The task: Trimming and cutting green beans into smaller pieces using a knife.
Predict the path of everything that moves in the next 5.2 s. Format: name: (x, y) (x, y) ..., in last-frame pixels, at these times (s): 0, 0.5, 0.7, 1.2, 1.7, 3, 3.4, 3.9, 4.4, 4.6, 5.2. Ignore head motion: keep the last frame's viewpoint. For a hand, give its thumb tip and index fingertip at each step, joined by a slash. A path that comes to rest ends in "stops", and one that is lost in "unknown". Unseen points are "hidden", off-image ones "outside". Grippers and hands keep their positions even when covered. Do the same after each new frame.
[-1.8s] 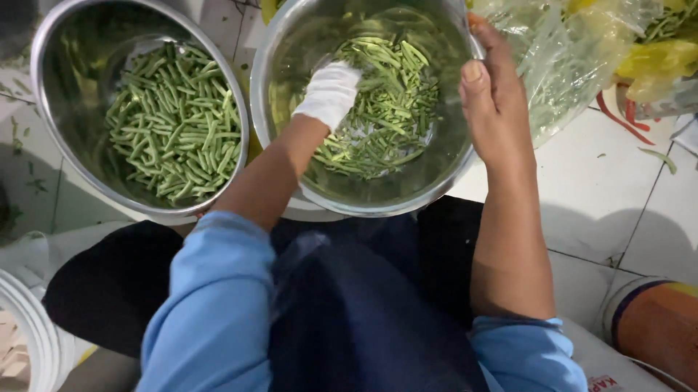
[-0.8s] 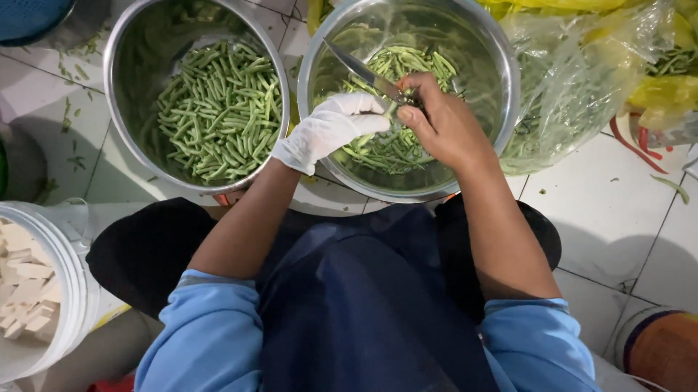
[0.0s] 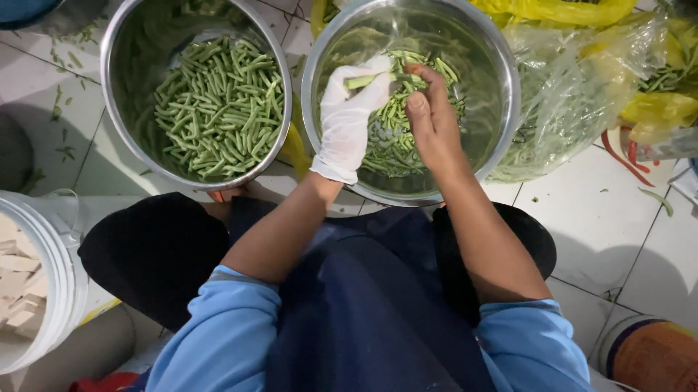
kitchen knife with pale handle: (410, 74) (428, 67) (439, 75) (467, 59) (471, 57) (448, 62) (416, 68) (446, 64) (470, 83) (485, 108) (487, 112)
green bean: (369, 81) (389, 88) (394, 89) hidden hidden hidden hidden hidden hidden hidden hidden
green bean: hidden hidden hidden hidden hidden (394, 62) (401, 69) (408, 80) hidden hidden hidden
left hand: (385, 83)/(373, 71) (401, 92)/(388, 83) (408, 97)/(397, 79) (272, 85)/(250, 44) (367, 56)/(348, 75) (394, 67)/(381, 50) (381, 70)/(373, 69) (397, 77)/(402, 67) (293, 104)/(296, 68) (285, 112)/(275, 82) (404, 131)/(404, 125)
right hand: (415, 97)/(409, 70) (428, 91)/(419, 72) (454, 71)/(421, 89) (475, 69)/(482, 35) (479, 67)/(487, 39) (456, 76)/(438, 48) (425, 89)/(433, 49) (460, 68)/(425, 87) (470, 62)/(468, 67) (478, 68)/(463, 105) (486, 72)/(468, 103)

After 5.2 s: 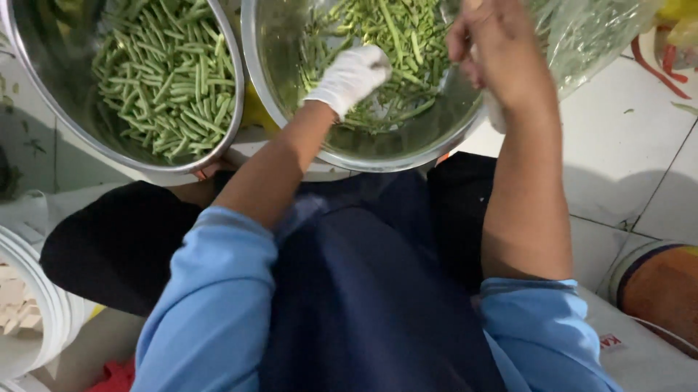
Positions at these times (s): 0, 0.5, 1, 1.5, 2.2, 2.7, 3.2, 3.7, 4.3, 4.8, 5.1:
kitchen knife with pale handle: (476, 49) (356, 34) (370, 10) (375, 22) (427, 18) (464, 16) (388, 36) (385, 22) (383, 10) (384, 31) (438, 22)
green bean: hidden (352, 72) (348, 18) (351, 39) hidden hidden hidden hidden hidden hidden hidden
green bean: hidden hidden hidden hidden hidden hidden (368, 50) (374, 52) (338, 2) (342, 32) hidden
left hand: (386, 74)/(387, 66) (357, 64)/(364, 69) (344, 25)/(334, 7) (360, 48)/(358, 31) (320, 74)/(307, 39) (407, 95)/(415, 80) (365, 62)/(377, 57) (375, 64)/(377, 47) (357, 8)/outside (366, 41)/(364, 24) (250, 71)/(238, 28)
right hand: outside/(450, 38) (367, 50)/(363, 53) (387, 44)/(375, 1) (383, 36)/(386, 39) outside/(456, 44) outside/(471, 40) (400, 51)/(391, 6) (396, 33)/(385, 43) (388, 33)/outside (394, 29)/(391, 47) (435, 12)/outside

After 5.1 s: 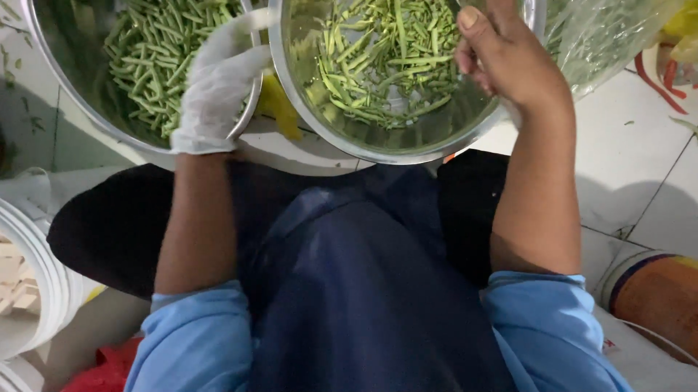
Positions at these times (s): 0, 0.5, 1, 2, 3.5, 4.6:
kitchen knife with pale handle: (464, 16) (515, 1) outside outside (294, 19) (542, 31)
green bean: hidden hidden (379, 55) outside hidden hidden
left hand: (272, 55)/(262, 11) (447, 33)/(438, 28) (413, 22)/(420, 17) outside (187, 43)/(133, 25) (430, 95)/(435, 97)
right hand: (465, 4)/outside outside (461, 23)/outside (428, 19)/outside outside/(300, 45) outside/(530, 37)

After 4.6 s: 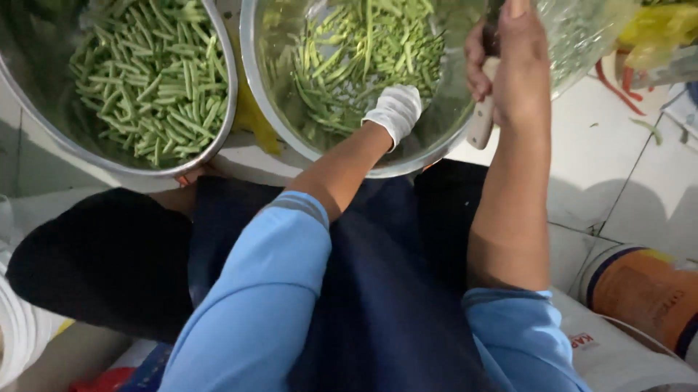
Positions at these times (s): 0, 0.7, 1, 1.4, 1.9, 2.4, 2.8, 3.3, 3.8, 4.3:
kitchen knife with pale handle: (492, 38) (407, 24) (393, 15) (395, 17) (383, 32) (378, 26) (384, 23) outside (363, 21) (389, 25)
green bean: hidden (371, 52) (359, 52) (386, 34) (363, 59) (345, 59) (358, 51) (322, 9) (348, 32) (354, 53)
left hand: (403, 100)/(409, 101) (372, 49)/(391, 18) (372, 38)/(388, 24) (394, 59)/(386, 25) (350, 88)/(349, 56) (360, 84)/(344, 29) (369, 61)/(363, 22) (298, 18)/outside (332, 40)/(323, 15) (337, 31)/(355, 14)
right hand: outside/(482, 43) (420, 45)/(410, 0) (411, 47)/outside (405, 30)/(408, 10) (406, 17)/(383, 80) (407, 9)/(377, 76) (406, 15)/(374, 55) outside (376, 55)/(368, 25) (414, 33)/(367, 60)

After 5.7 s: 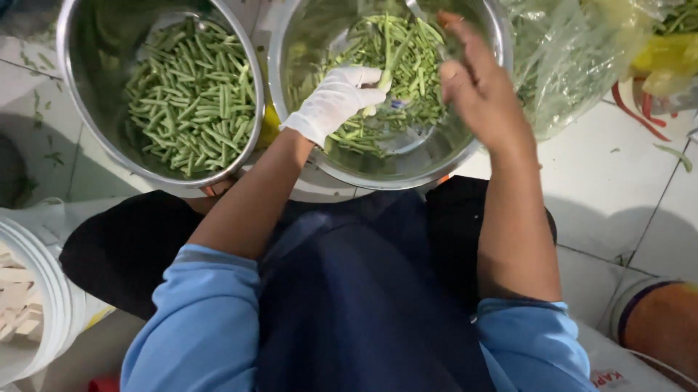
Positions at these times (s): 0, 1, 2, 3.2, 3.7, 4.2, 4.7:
kitchen knife with pale handle: (438, 46) (448, 30) (419, 47) (350, 93) (310, 87) (535, 49) (455, 36)
green bean: (390, 68) (358, 56) (363, 44) (352, 111) (252, 105) hidden hidden
left hand: (386, 94)/(390, 84) (374, 67)/(374, 38) (382, 50)/(389, 4) (361, 114)/(363, 98) (253, 82)/(265, 76) (387, 35)/(382, 30) (386, 65)/(382, 58)
right hand: (446, 62)/(445, 18) (452, 30)/(442, 39) (438, 35)/(402, 64) (352, 103)/(364, 84) (336, 110)/(316, 91) (578, 14)/(515, 75) (463, 50)/(456, 21)

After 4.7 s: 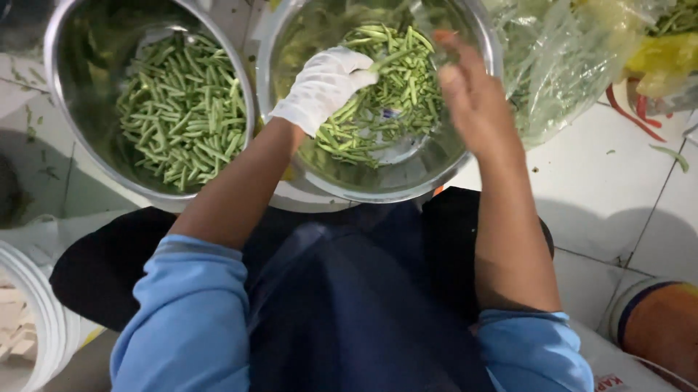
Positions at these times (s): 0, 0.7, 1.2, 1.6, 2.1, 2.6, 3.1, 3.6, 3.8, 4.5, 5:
kitchen knife with pale handle: (438, 52) (438, 51) (411, 58) (440, 54) (450, 45) (294, 89) (164, 108) (452, 61) (457, 56) (387, 67) (407, 48)
green bean: (384, 63) (346, 67) (355, 71) (377, 72) (350, 70) (293, 103) hidden hidden hidden hidden hidden
left hand: (375, 77)/(371, 69) (352, 61)/(349, 45) (354, 77)/(345, 69) (367, 76)/(373, 57) (346, 72)/(335, 65) (301, 100)/(294, 84) (139, 128)/(45, 122) (346, 89)/(350, 89) (357, 84)/(358, 80) (375, 86)/(371, 65) (377, 82)/(378, 62)
right hand: (446, 67)/(440, 36) (445, 64)/(434, 33) (409, 83)/(405, 53) (462, 47)/(418, 82) (454, 66)/outside (298, 107)/(299, 101) (152, 104)/(171, 76) (474, 27)/(440, 56) (475, 30)/(437, 60) (397, 76)/(397, 34) (413, 57)/(402, 42)

